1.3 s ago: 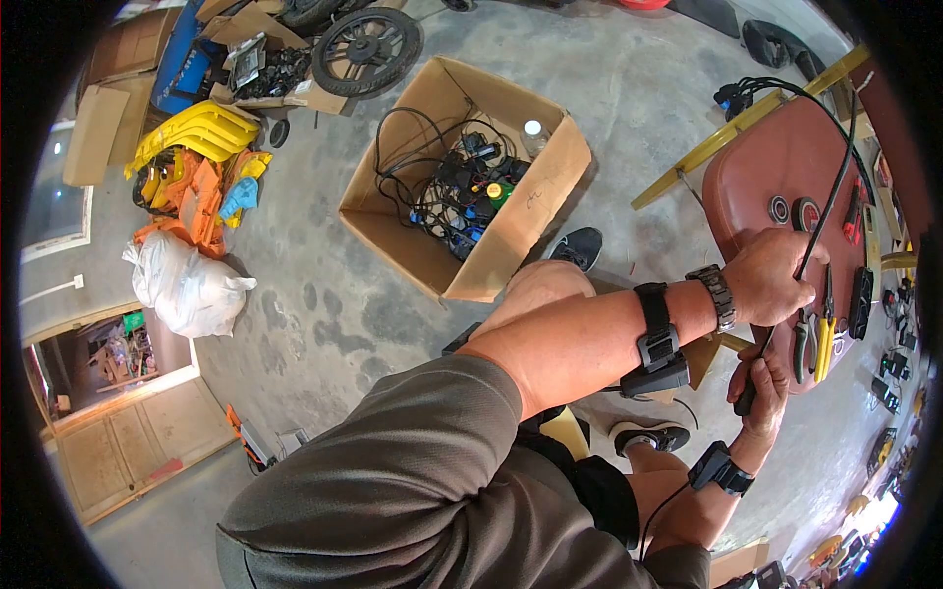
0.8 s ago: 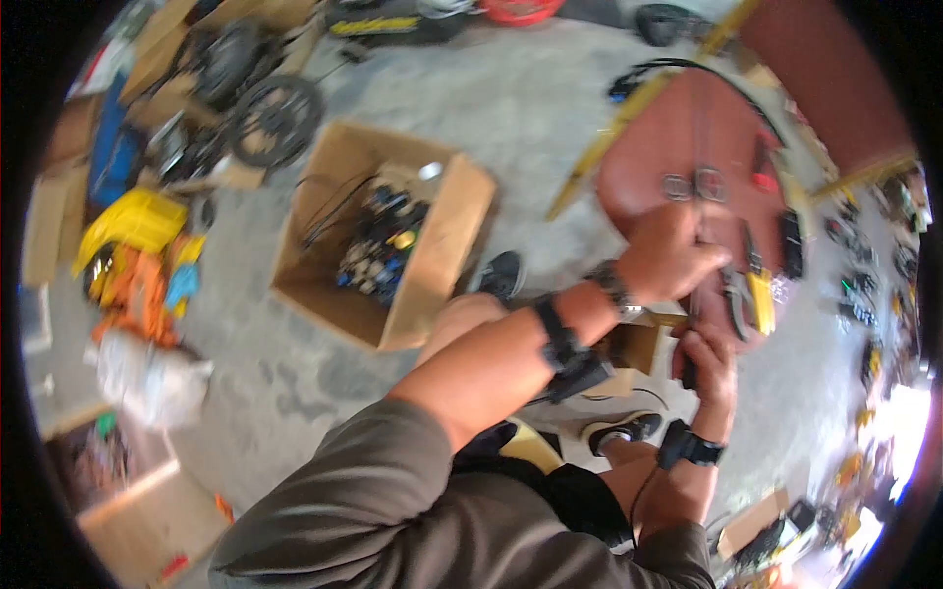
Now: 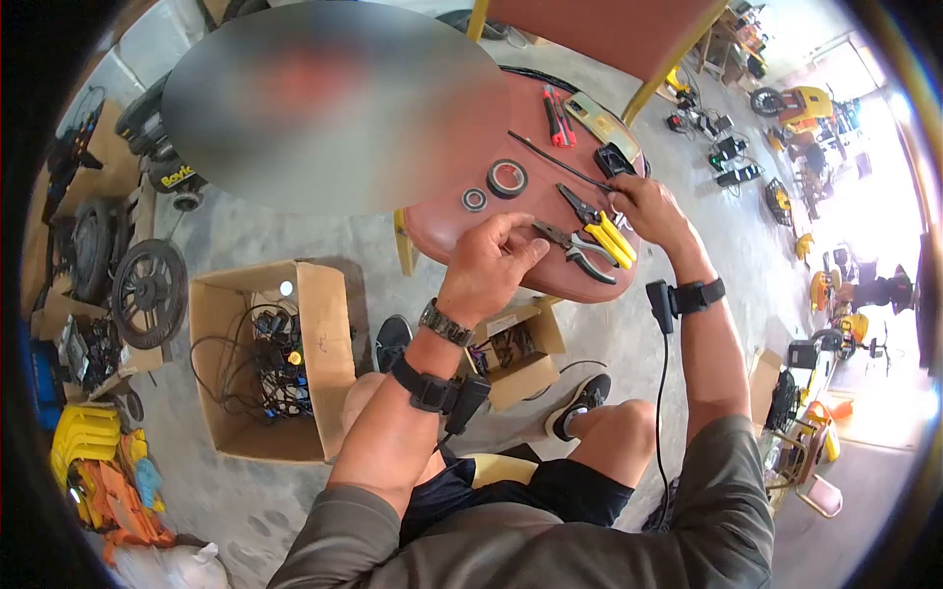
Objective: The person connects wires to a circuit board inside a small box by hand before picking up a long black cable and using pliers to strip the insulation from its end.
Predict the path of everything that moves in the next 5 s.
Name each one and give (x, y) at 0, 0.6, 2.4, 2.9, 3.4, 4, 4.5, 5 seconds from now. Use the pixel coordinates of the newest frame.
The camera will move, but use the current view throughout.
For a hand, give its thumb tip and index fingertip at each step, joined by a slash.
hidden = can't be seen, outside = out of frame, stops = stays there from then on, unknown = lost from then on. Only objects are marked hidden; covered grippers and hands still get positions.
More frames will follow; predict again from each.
black cable with blue-capped switch end: (569, 168) (540, 155) stops
short black cable with yellow connector: hidden hidden hidden (655, 351) (607, 368) (590, 352) (581, 361) (593, 375)
right hand: (614, 198)/(611, 190) (674, 246)/(672, 232) unknown

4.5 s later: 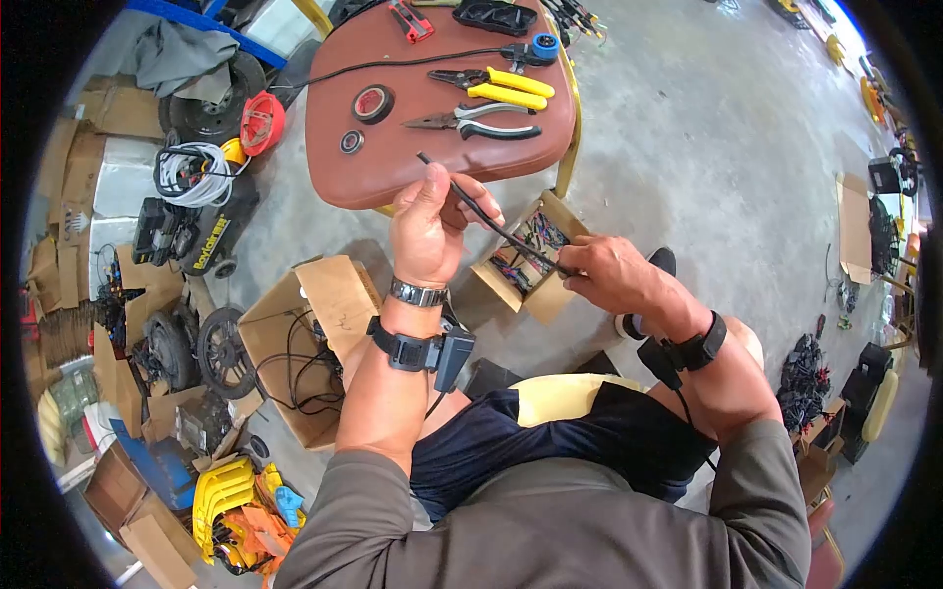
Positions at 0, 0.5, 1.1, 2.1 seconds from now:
short black cable with yellow connector: (522, 246) (539, 258) (545, 253) (559, 227)
left hand: (428, 167)/(476, 192) (503, 188)/(532, 209) (476, 176)/(508, 182) (484, 177)/(520, 184)
right hand: (573, 278)/(570, 266) (543, 275)/(547, 286) (545, 269)/(554, 289) (564, 242)/(570, 253)

